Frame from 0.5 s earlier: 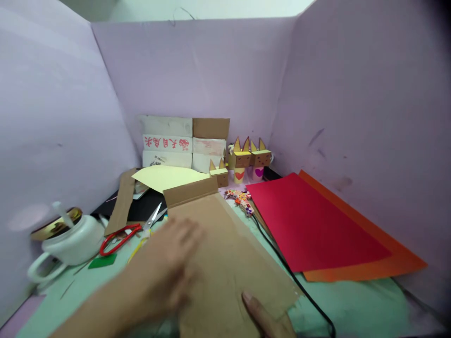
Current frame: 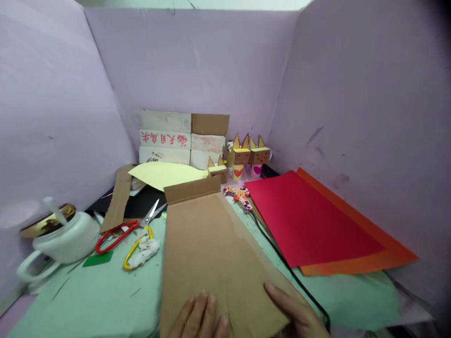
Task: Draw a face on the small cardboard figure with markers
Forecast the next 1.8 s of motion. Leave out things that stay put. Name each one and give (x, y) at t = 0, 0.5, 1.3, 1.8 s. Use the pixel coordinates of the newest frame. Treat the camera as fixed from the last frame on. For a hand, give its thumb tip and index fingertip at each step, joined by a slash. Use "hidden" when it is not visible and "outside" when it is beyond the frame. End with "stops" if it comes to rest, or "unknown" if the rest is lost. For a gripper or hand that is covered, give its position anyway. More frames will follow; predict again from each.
cardboard sheet with green and white printed side: (211, 255) (174, 228) (179, 229) (176, 226)
right hand: (270, 278)/(247, 262) (225, 243)/(218, 243) (262, 254)/(253, 229) (209, 273)/(194, 271)

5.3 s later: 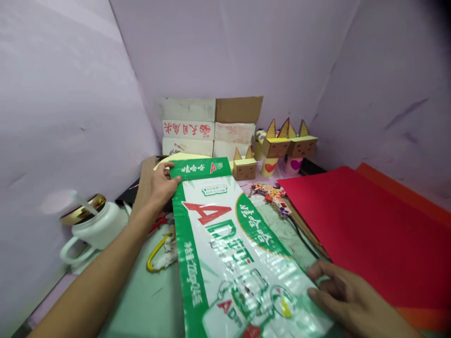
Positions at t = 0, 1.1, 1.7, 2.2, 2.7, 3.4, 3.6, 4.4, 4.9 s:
cardboard sheet with green and white printed side: (227, 242) (222, 222) (222, 222) (222, 222) (221, 223) (223, 221) (219, 220) (217, 219) (213, 220)
crumpled white tissue: (167, 253) hidden (148, 228) stops
right hand: (296, 275)/(302, 275) (246, 273)/(233, 259) (252, 279)/(232, 259) (254, 253)/(239, 244) (257, 299)/(238, 258) (269, 289)/(250, 292) (250, 291)/(237, 289) (256, 265)/(258, 271) (251, 257)/(258, 267)

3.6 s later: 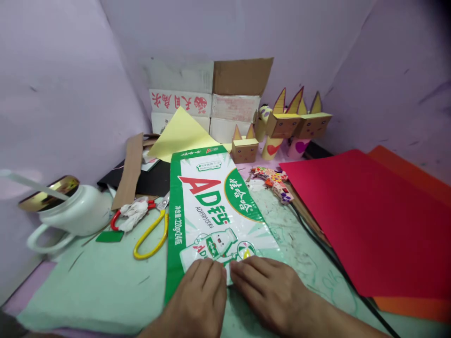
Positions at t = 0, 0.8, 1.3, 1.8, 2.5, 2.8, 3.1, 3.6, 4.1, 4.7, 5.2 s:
cardboard sheet with green and white printed side: (213, 207) (211, 205) (207, 207) (210, 202) (210, 197) (211, 199) (209, 202) (208, 198) (208, 198) (202, 219) (205, 217)
left hand: (216, 289)/(228, 275) (214, 263)/(217, 272) (188, 273)/(194, 278) (187, 250)/(183, 260) (209, 239)/(200, 240) (208, 252)/(204, 250) (194, 271)/(213, 260) (198, 236)/(202, 225) (178, 242)/(179, 234) (167, 286)/(170, 294) (178, 258)/(181, 255)
right hand: (246, 286)/(230, 280) (252, 256)/(254, 260) (247, 247)/(254, 257) (237, 249)/(242, 245) (225, 236)/(230, 226) (243, 243)/(241, 234) (246, 250)/(230, 253) (236, 228)/(225, 221) (238, 229)/(232, 216) (260, 259)/(263, 258) (247, 246)/(239, 237)

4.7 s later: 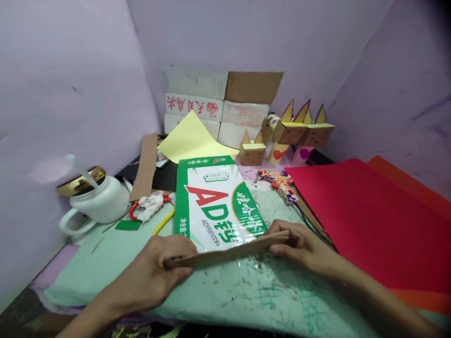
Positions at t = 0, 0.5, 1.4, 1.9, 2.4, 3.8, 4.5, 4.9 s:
cardboard sheet with green and white printed side: (216, 211) (216, 211) (217, 215) (217, 205) (217, 203) (217, 206) (213, 200) (214, 213)
left hand: (189, 266)/(191, 273) (195, 245)/(196, 243) (188, 262)/(202, 259) (197, 230)/(193, 224) (197, 216)/(195, 212) (190, 230)/(190, 224) (190, 236)/(186, 213) (185, 261)/(179, 248)
right hand: (270, 247)/(273, 247) (257, 237)/(248, 231) (264, 245)/(270, 247) (252, 223)/(247, 209) (251, 209)/(248, 216) (249, 231)/(246, 217) (245, 216)/(244, 202) (253, 232)/(244, 217)

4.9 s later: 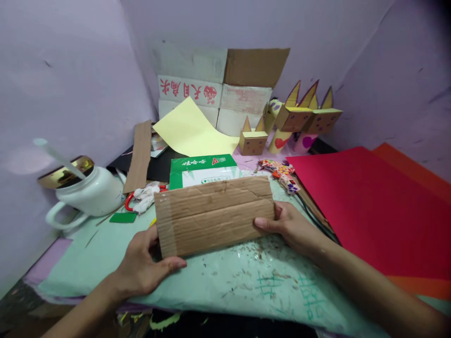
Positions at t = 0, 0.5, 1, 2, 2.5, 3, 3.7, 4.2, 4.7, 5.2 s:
cardboard sheet with green and white printed side: (213, 205) (218, 206) (215, 201) (222, 230) (225, 213) (221, 235) (221, 208) (220, 206) (218, 200) (220, 197)
left hand: (183, 254)/(176, 241) (184, 240)/(179, 249) (184, 237)/(190, 218) (206, 128)/(202, 132) (195, 121)/(192, 119) unknown
right hand: (254, 224)/(244, 209) (261, 237)/(266, 241) (259, 231)/(251, 219) (220, 316)/(206, 301) (194, 230)/(174, 221) (301, 278)/(272, 259) (290, 259)/(262, 243) (278, 262)/(260, 250) (262, 241)/(260, 244) (246, 216)/(259, 231)

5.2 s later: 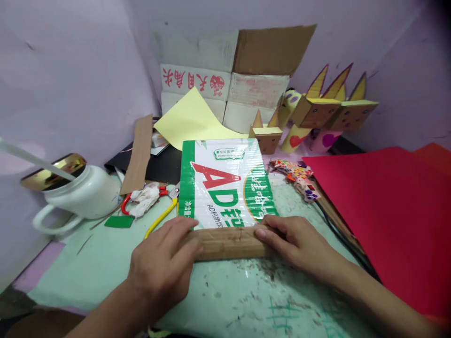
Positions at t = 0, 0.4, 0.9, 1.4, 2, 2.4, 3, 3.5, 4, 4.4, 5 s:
cardboard sheet with green and white printed side: (225, 202) (225, 201) (224, 199) (225, 198) (223, 199) (223, 196) (227, 198) (227, 203) (226, 198) (228, 196) (220, 194)
left hand: (197, 245)/(202, 239) (207, 252)/(215, 237) (204, 251)/(216, 236) (209, 231)/(210, 242) (205, 224)/(216, 203) (209, 223)/(215, 203) (202, 235)/(209, 221) (197, 265)/(212, 253) (204, 228)/(197, 243) (215, 243)/(221, 232) (209, 226)/(209, 235)
right hand: (257, 228)/(271, 245) (253, 239)/(249, 229) (243, 255)/(246, 233) (239, 220)/(249, 230) (241, 204)/(242, 212) (242, 204)/(242, 208) (275, 223)/(266, 214) (292, 255)/(278, 241) (248, 240)/(236, 224) (242, 234)/(236, 219) (236, 225)/(243, 221)

